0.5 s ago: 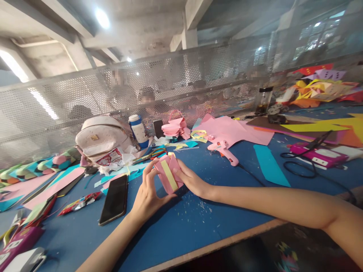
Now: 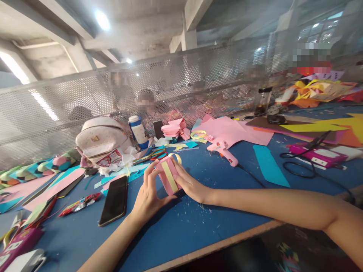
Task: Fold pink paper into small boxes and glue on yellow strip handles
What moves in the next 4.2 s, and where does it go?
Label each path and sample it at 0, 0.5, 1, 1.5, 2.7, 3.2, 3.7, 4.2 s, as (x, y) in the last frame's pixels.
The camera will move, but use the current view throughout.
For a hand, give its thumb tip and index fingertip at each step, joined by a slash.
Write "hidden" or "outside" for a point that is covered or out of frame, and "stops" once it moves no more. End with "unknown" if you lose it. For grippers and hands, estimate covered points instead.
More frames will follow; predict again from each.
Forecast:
pink paper box with yellow strip and handle: (169, 175) (167, 174) (166, 173) (168, 181) (165, 178) (160, 171) (167, 183) (172, 188)
left hand: (176, 195)/(163, 170) (174, 191)/(159, 166) (174, 191)/(160, 167) (161, 177)/(154, 167) (163, 175)/(162, 175) (160, 174)/(160, 169) (157, 172)/(157, 165) (170, 185)/(176, 179)
right hand: (172, 173)/(169, 156) (172, 169)/(166, 157) (173, 167)/(167, 158) (170, 173)/(164, 162) (180, 157)/(178, 149) (172, 169)/(170, 155) (171, 171)/(168, 162) (170, 172)/(167, 161)

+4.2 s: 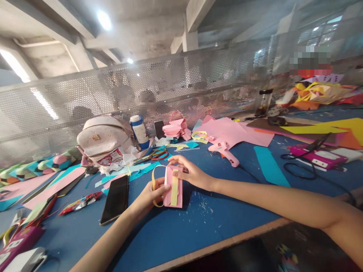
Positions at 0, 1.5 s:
pink paper box with yellow strip and handle: (174, 187) (163, 175)
pink hot glue gun: (223, 150) (195, 160)
left hand: (172, 185)/(178, 179) (161, 175)/(165, 173)
right hand: (172, 171)/(169, 161) (192, 166)/(190, 168)

